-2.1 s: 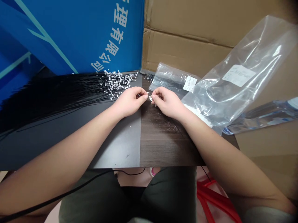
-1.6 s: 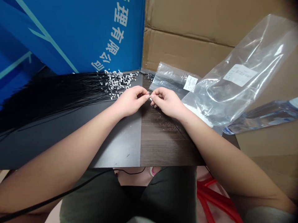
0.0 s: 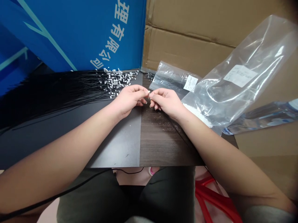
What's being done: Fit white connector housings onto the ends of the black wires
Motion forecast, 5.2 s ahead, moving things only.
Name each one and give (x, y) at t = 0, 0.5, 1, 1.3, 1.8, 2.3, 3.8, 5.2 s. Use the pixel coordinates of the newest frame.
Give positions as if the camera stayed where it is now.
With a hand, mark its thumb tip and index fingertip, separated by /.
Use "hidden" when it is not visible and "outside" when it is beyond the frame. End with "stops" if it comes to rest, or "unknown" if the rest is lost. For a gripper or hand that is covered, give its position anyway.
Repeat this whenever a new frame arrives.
left hand: (149, 94)/(147, 95) (151, 95)/(148, 97) (150, 97)/(149, 99) (151, 97)/(149, 100) (151, 98)/(149, 101) (147, 96)/(147, 96) stops

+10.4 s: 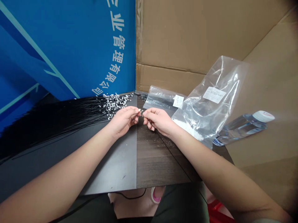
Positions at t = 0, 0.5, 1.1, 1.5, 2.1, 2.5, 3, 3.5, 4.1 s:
thin black wire pair: (174, 158) (178, 153) (178, 152) (178, 153) stops

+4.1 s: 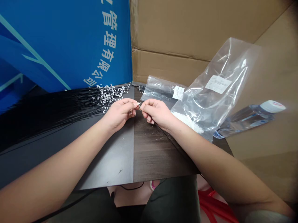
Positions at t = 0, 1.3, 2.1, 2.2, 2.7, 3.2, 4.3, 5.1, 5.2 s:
thin black wire pair: (177, 149) (165, 155) (148, 157) (146, 158) (140, 159) (139, 158) stops
small white connector housing: (139, 103) (139, 115) (143, 106) (142, 107) (142, 108) stops
left hand: (140, 106)/(137, 106) (138, 116)/(138, 117) (142, 112)/(141, 114) (141, 113)/(141, 114) (142, 112)/(141, 115) (141, 113)/(141, 115) stops
right hand: (141, 110)/(143, 109) (140, 116)/(141, 118) (143, 108)/(144, 109) (143, 108)/(144, 110) (143, 109)/(145, 111) (142, 110)/(144, 112) stops

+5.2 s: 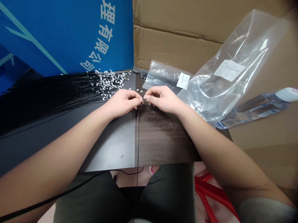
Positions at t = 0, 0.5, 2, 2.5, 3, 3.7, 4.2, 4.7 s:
thin black wire pair: (138, 146) (138, 146) (132, 145) stops

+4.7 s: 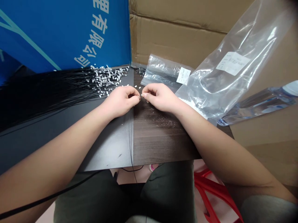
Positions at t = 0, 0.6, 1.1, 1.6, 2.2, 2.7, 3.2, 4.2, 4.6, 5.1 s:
thin black wire pair: (130, 144) (130, 144) (130, 144) (129, 144) (125, 144) (125, 144) (124, 144) (120, 145) (119, 145) (117, 144)

